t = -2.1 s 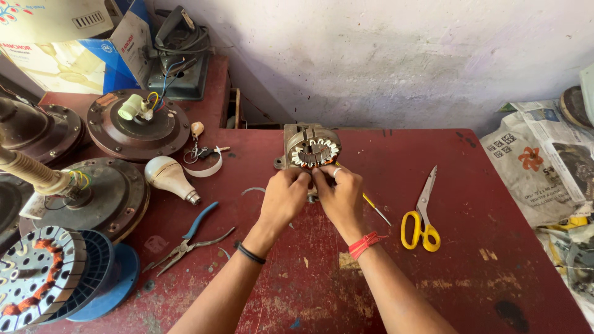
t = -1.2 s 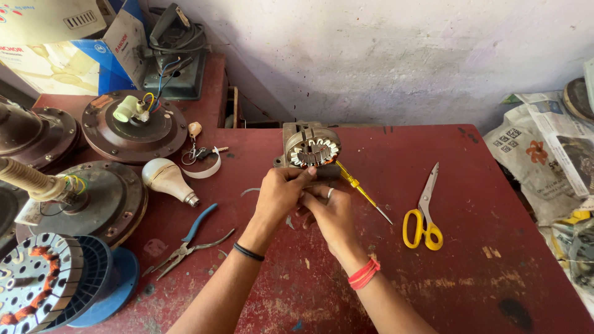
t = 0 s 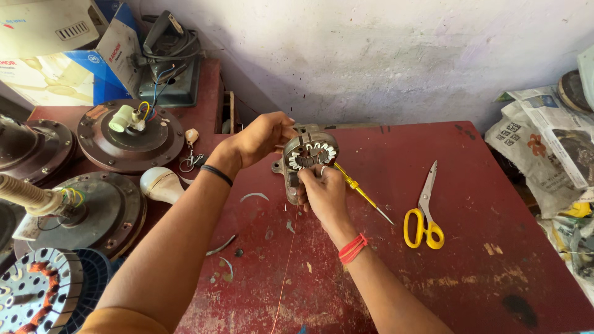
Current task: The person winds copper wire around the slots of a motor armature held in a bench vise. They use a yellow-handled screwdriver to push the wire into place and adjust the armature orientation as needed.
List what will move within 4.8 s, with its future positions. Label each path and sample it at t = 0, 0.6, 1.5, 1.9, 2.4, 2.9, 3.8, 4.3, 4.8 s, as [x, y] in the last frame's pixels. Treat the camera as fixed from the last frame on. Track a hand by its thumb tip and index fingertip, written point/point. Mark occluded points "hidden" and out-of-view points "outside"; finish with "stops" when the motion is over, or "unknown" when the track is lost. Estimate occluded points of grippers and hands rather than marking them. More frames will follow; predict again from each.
thin copper wire: [291, 246] [307, 248] [308, 230] [305, 233] [301, 230] [302, 229] [298, 227] [300, 233] [307, 240]
left hand: [288, 118]/[303, 142] [293, 140]/[297, 145] [284, 171]/[296, 157] [291, 174]/[300, 152] [302, 166]/[303, 153] [302, 170]/[301, 151] [287, 169]/[300, 155] [312, 170]/[303, 152] [308, 174]/[294, 145]
right hand: [301, 173]/[300, 183] [294, 188]/[292, 197] [312, 171]/[310, 158] [311, 169]/[309, 163] [310, 173]/[314, 167] [311, 166]/[312, 165] [301, 168]/[314, 148] [308, 181]/[317, 168] [301, 193]/[301, 187]

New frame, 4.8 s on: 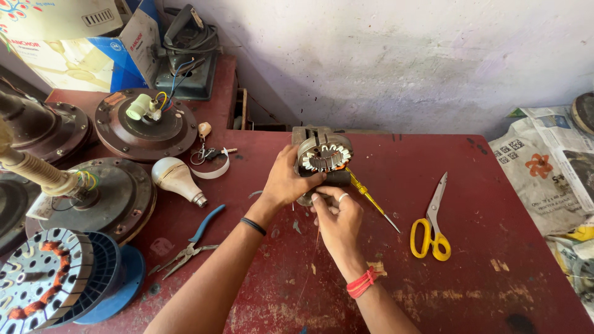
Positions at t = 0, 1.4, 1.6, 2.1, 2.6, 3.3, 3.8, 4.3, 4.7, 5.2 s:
thin copper wire: [316, 243] [318, 226] [324, 227] [342, 232] [338, 228] [335, 234] [330, 232] [330, 231] hidden hidden
right hand: [314, 196]/[314, 190] [308, 240]/[309, 230] [349, 193]/[360, 173] [323, 177]/[333, 133] [324, 173]/[329, 143] [327, 171]/[326, 153] [330, 169]/[330, 151] [329, 172]/[332, 153] [359, 173]/[364, 150] [354, 181]/[363, 167]

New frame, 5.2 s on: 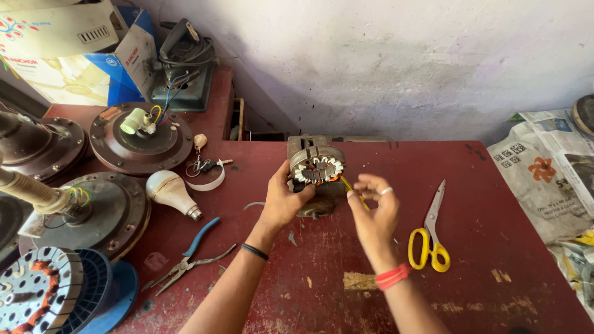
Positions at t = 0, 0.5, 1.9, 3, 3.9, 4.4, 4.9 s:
thin copper wire: hidden hidden hidden [323, 225] [306, 203] [315, 194] [315, 190]
left hand: [313, 187]/[308, 165] [315, 183]/[310, 163] [317, 185]/[309, 164] [300, 219]/[316, 239] [305, 202]/[307, 223] [305, 180]/[310, 202] [305, 187]/[308, 209]
right hand: [349, 194]/[358, 180] [301, 221]/[304, 216] outside [347, 210]/[348, 193] [313, 207]/[312, 195] [327, 196]/[330, 185] [326, 192]/[327, 184]

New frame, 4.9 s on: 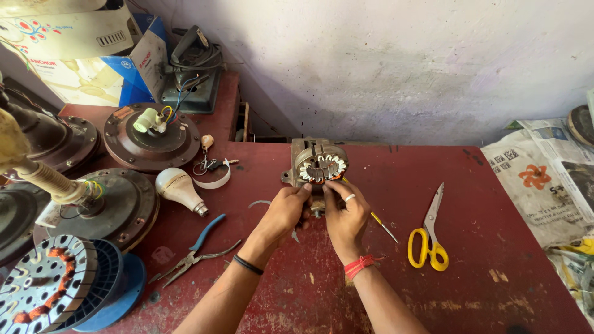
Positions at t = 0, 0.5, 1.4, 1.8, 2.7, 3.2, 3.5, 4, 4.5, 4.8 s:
thin copper wire: [316, 186] [314, 199] [304, 252] [307, 257] [303, 256] [304, 254] [306, 255] [310, 253] [313, 256] [313, 257]
left hand: [307, 183]/[310, 205] [314, 184]/[327, 199] [282, 147]/[286, 149] [303, 137]/[317, 149] [300, 148]/[310, 158] [293, 161]/[307, 165] [309, 185]/[313, 164] [322, 186]/[312, 163] stops
right hand: [328, 187]/[329, 180] [318, 207]/[313, 214] [325, 186]/[323, 189] [318, 182]/[319, 184] [310, 196]/[318, 193] [316, 195]/[325, 180] [317, 193]/[324, 177] [322, 193]/[327, 180] [318, 202]/[320, 198] [313, 204]/[314, 199]

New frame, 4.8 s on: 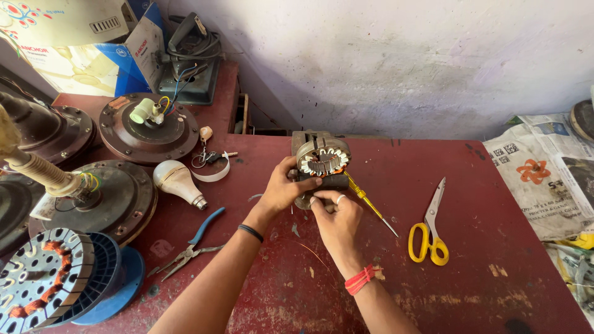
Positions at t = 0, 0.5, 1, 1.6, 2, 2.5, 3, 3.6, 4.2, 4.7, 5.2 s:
yellow-handled screwdriver: [368, 202] [368, 202] [368, 202] [368, 202] [363, 208] [414, 177] [382, 162] [381, 190] [386, 189] [434, 164] [357, 101]
right hand: [313, 199]/[314, 194] [307, 209]/[308, 203] [307, 212]/[309, 206] [342, 203]/[347, 194] [368, 221]/[372, 212] [374, 176]/[380, 171] [346, 167]/[350, 165] [347, 182]/[354, 179] [352, 181]/[358, 178] [406, 152]/[406, 153] [336, 124]/[340, 125]

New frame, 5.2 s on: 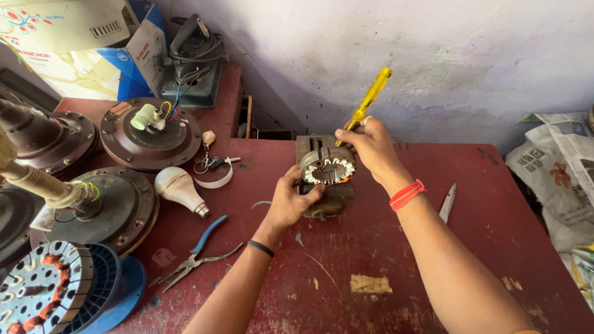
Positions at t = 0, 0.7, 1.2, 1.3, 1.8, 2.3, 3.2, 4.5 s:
yellow-handled screwdriver: [362, 109] [320, 130] [317, 137] [320, 134] [316, 138] [434, 86] [383, 194] [415, 202]
left hand: [323, 188]/[321, 177] [324, 188]/[323, 174] [323, 189]/[319, 172] [322, 189]/[318, 172] [323, 190]/[319, 174] [324, 191]/[320, 174] [323, 192]/[321, 174] [322, 193]/[312, 169]
right hand: [340, 131]/[345, 132] [312, 146]/[319, 149] [314, 145]/[317, 154] [313, 143]/[318, 151] [317, 146]/[313, 153] [398, 102]/[402, 101] [350, 189]/[356, 186] [385, 211]/[394, 206]

